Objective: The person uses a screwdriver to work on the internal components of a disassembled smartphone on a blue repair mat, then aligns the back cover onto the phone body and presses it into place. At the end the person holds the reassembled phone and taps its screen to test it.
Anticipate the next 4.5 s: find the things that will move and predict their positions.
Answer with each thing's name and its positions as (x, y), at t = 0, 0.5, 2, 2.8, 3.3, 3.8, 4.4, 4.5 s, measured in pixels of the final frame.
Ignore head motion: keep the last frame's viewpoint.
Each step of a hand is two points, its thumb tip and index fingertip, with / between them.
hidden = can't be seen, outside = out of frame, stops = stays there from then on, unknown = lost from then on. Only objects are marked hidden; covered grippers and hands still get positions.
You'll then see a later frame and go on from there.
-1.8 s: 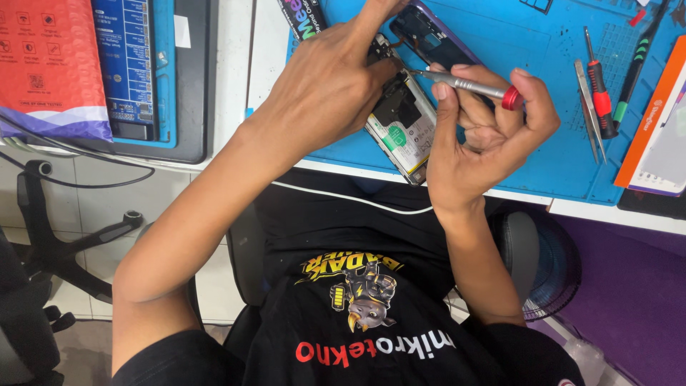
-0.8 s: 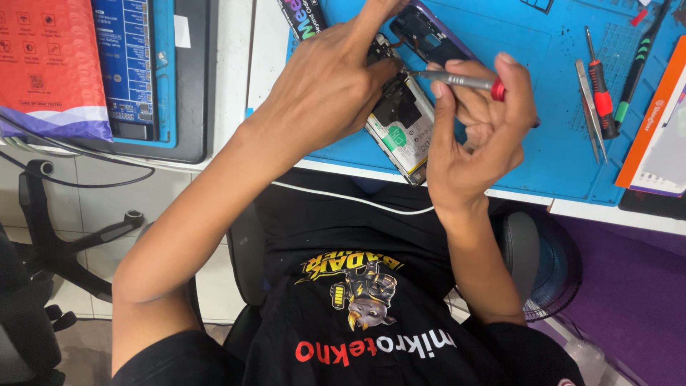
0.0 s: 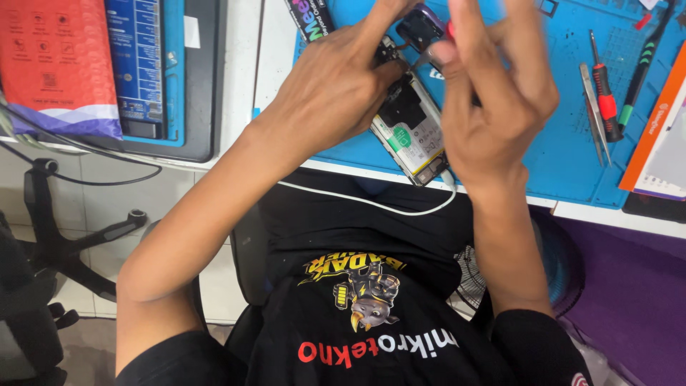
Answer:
silver screwdriver with red cap: (431, 54) (439, 53) (536, 83) (523, 88) stops
blue-purple phone back cover: (423, 30) (423, 30) (454, 123) (466, 109) (450, 93) (426, 116) (419, 130) (418, 132)
smartphone body: (406, 120) (409, 122) (428, 172) stops
white charging cable: (354, 199) (354, 199) (354, 199) (354, 199) (354, 199) (354, 199) (344, 207) (345, 211)
left hand: (386, 80)/(387, 70) (380, 80)/(385, 72) (406, 114)/(370, 85) (449, 140)/(487, 67) (449, 157)/(476, 94) (392, 136)/(466, 56) (363, 132)/(458, 53) (361, 130)/(458, 57)
right hand: (433, 55)/(447, 11) (427, 50)/(457, 8) (536, 108)/(539, 104) (517, 113)/(516, 98) (524, 126)/(532, 113) (439, 185)/(459, 175) (436, 176)/(451, 168) (438, 181)/(453, 175)

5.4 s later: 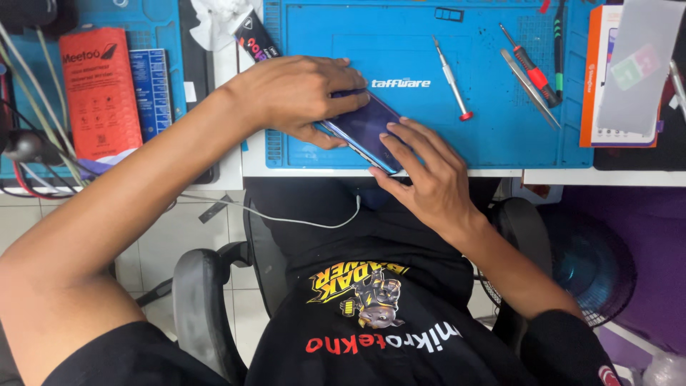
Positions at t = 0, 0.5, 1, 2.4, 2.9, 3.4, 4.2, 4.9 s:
blue-purple phone back cover: (364, 128) (375, 126) (400, 97) hidden hidden hidden hidden hidden
smartphone body: (357, 137) (372, 129) (406, 89) (406, 118) (370, 205) (362, 223) (401, 195) (439, 220)
left hand: (338, 143)/(366, 95) (339, 143)/(362, 93) (368, 101)/(360, 70) (350, 103)/(373, 56) (324, 181)/(332, 138) (300, 181)/(318, 159) (305, 168)/(325, 149) (337, 245)/(317, 182)
right hand: (376, 169)/(387, 137) (384, 170)/(393, 141) (423, 121)/(427, 97) (478, 145)/(465, 133) (420, 234)/(414, 206) (412, 256)/(418, 218) (459, 249)/(458, 212) (515, 224)/(500, 208)

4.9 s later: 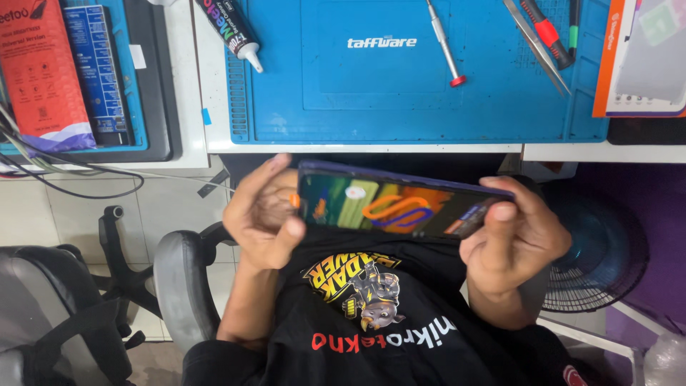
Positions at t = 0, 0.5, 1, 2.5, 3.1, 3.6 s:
smartphone body: (399, 204) (433, 226) (420, 220) (434, 184) (413, 211) (410, 211)
left hand: (300, 227)/(278, 158) (343, 260)/(338, 193) (324, 216)/(319, 193) (355, 206)/(363, 194) (377, 195)/(430, 178) (373, 201)/(426, 179)
right hand: (502, 205)/(489, 186) (546, 231)/(529, 197) (522, 241)/(521, 196) (494, 185)/(510, 143) (438, 179)/(450, 153) (423, 178)/(445, 140)

